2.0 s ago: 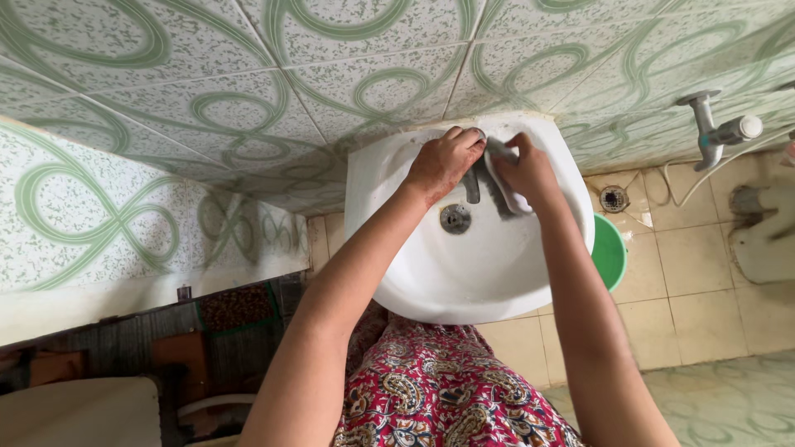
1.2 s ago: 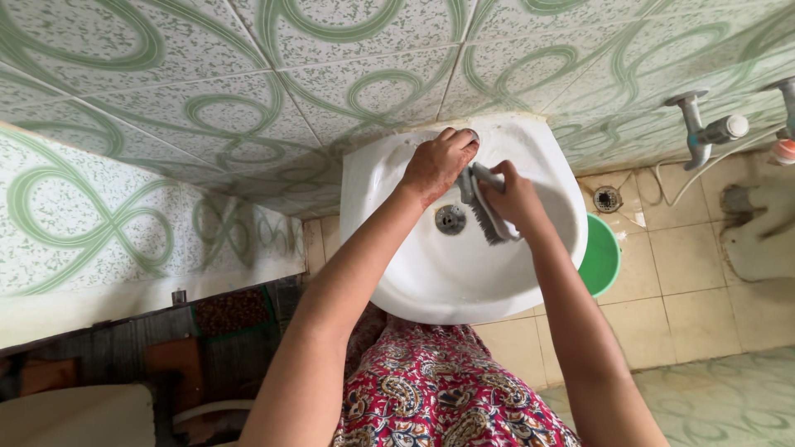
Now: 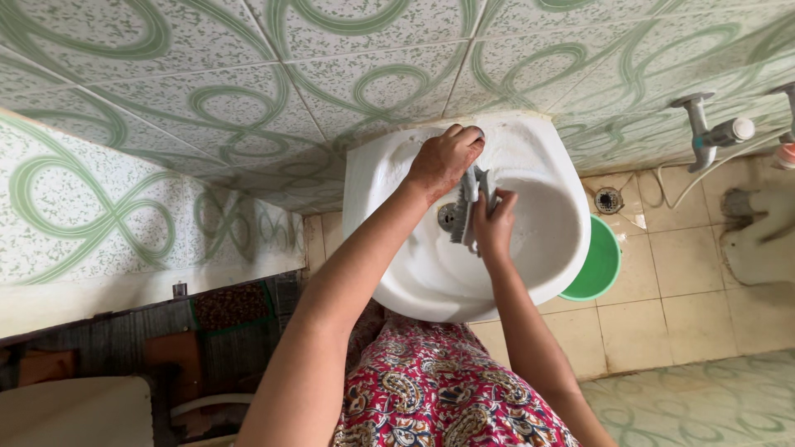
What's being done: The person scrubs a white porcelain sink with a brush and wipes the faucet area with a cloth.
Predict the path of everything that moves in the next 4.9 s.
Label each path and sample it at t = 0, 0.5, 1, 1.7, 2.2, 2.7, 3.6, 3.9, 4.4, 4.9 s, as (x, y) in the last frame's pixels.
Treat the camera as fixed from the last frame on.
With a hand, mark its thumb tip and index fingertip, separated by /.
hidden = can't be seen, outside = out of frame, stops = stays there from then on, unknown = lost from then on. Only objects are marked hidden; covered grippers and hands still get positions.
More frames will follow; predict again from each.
grey and white scrub brush: (468, 209) (435, 223) (456, 211) (455, 202) (456, 189) (460, 199) (366, 188) (371, 207) (380, 240) (422, 210)
left hand: (472, 153)/(478, 147) (472, 149)/(475, 143) (475, 140)/(467, 140) (466, 129)/(461, 133) (468, 132)/(462, 134) (469, 130)/(465, 133) (458, 137)/(458, 141) (457, 134)/(456, 142) (463, 134)/(457, 136) (466, 132)/(458, 138)
right hand: (481, 195)/(497, 193) (444, 204)/(461, 203) (427, 204)/(434, 188) (410, 176)/(414, 159) (413, 165)/(417, 148) (416, 173)/(419, 158) (376, 209)/(376, 195) (388, 202)/(389, 188) (398, 215)/(403, 197) (416, 197)/(439, 176)

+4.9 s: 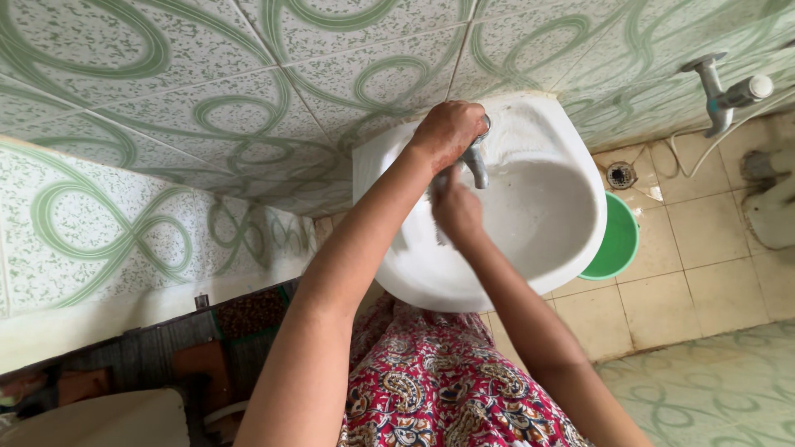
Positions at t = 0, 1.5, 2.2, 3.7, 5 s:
grey and white scrub brush: (441, 205) (527, 169) (475, 225) (407, 148) (506, 136)
left hand: (481, 124)/(473, 130) (391, 195)/(400, 182) (387, 209)/(387, 194) (397, 206)/(397, 190) (440, 179)/(444, 147)
right hand: (433, 192)/(455, 169) (525, 151)/(544, 135) (470, 211)/(483, 195) (409, 154)/(415, 136) (508, 134)/(511, 107)

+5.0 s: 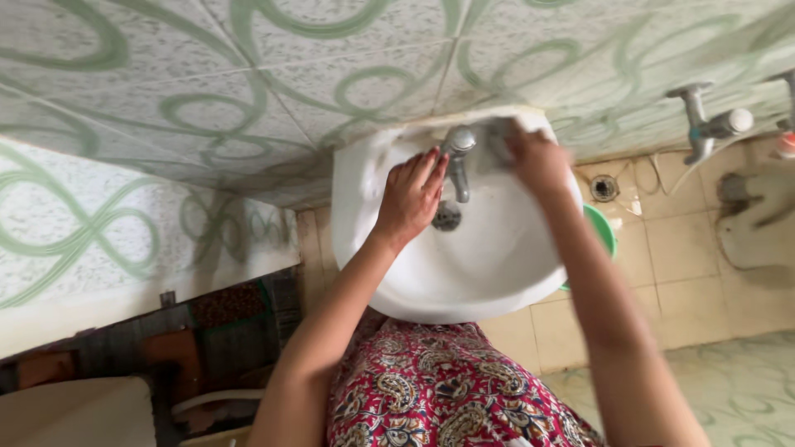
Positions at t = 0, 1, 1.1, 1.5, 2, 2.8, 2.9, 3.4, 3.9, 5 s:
grey and white scrub brush: (506, 149) (500, 186) (500, 165) (507, 163) (480, 154) (541, 141) (557, 168) (556, 148) stops
left hand: (440, 189)/(446, 158) (452, 160)/(457, 143) (455, 162)/(460, 143) (448, 166)/(465, 138) (443, 164)/(465, 136) (453, 166)/(460, 131) (454, 164)/(461, 129) (458, 157)/(465, 135) (453, 151)/(464, 133) (456, 144)/(466, 124)
right hand: (508, 147)/(512, 121) (496, 177)/(498, 155) (497, 143)/(503, 128) (508, 147)/(515, 127) (481, 154)/(478, 131) (546, 116)/(555, 103) (559, 139)/(560, 129) (554, 124)/(559, 108) (557, 125)/(560, 108) (558, 124)/(572, 114)

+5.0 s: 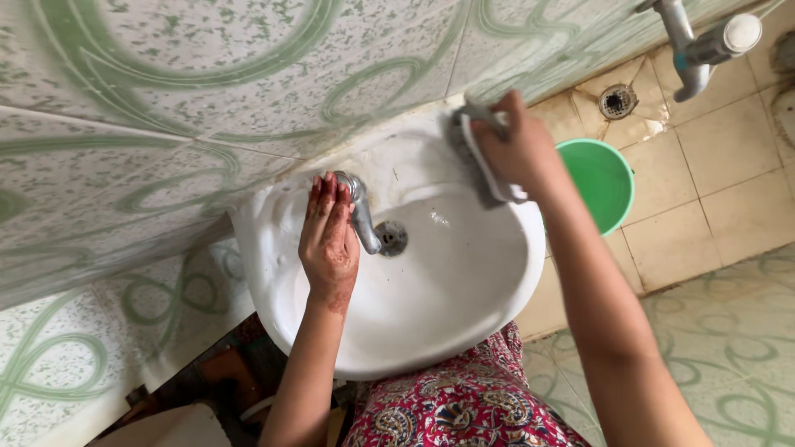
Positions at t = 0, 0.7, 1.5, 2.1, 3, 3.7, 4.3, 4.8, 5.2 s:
grey and white scrub brush: (484, 154) (535, 197) (504, 164) (521, 197) (489, 194) (448, 159) (482, 175) (451, 158) (458, 162)
left hand: (347, 203)/(346, 182) (349, 202)/(349, 182) (350, 204)/(350, 182) (349, 202)/(349, 183) (356, 200)/(357, 180) (358, 198)/(359, 180) (363, 200)/(363, 179) (363, 201)/(367, 180) (364, 202)/(369, 180)
right hand: (478, 126)/(495, 105) (524, 171)/(539, 153) (500, 150)/(509, 130) (504, 185)/(513, 159) (485, 196)/(497, 177) (455, 166)/(457, 139) (476, 177)/(486, 153) (457, 164)/(455, 139) (468, 169)/(460, 144)

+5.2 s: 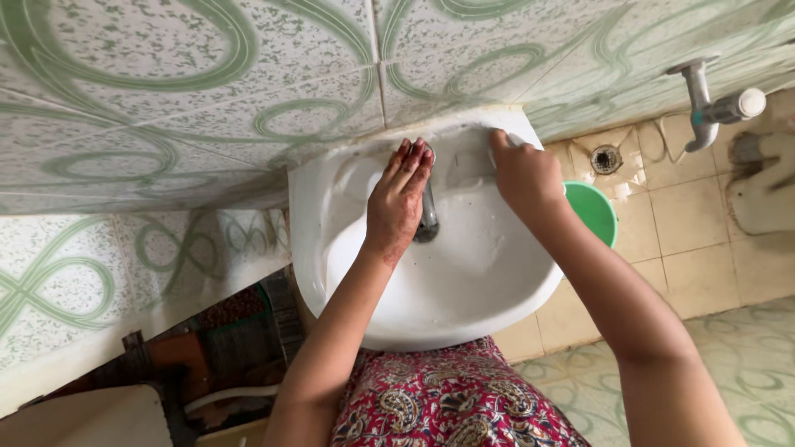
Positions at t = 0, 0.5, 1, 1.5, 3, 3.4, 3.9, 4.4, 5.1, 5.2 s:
grey and white scrub brush: (501, 151) (484, 200) (485, 218) (465, 218) (494, 215) (523, 210) (469, 197) (520, 209) (516, 204) (488, 204)
right hand: (510, 160)/(505, 136) (476, 192)/(489, 177) (486, 195)/(499, 184) (472, 196)/(484, 182) (500, 185)/(513, 177) (515, 185)/(528, 176) (471, 186)/(486, 174) (514, 184)/(530, 173) (511, 175)/(524, 166) (488, 183)/(498, 173)

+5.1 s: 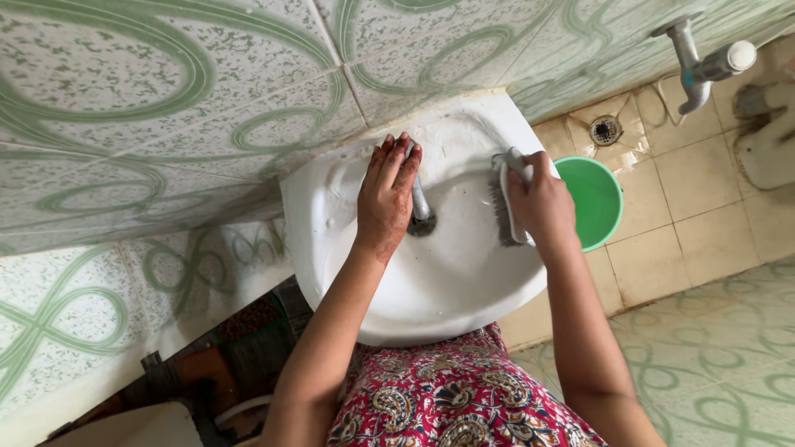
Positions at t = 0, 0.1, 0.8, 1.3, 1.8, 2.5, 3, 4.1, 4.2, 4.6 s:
grey and white scrub brush: (509, 199) (482, 201) (518, 166) (498, 147) (480, 130) (501, 153) (439, 173) (449, 179) (441, 167) (456, 162)
right hand: (503, 170)/(515, 160) (480, 180)/(490, 168) (521, 170)/(525, 149) (510, 154)/(514, 134) (481, 134)/(487, 120) (497, 146)/(511, 133) (436, 163)/(446, 143) (435, 166)/(448, 146) (427, 154)/(441, 133) (448, 138)/(466, 124)

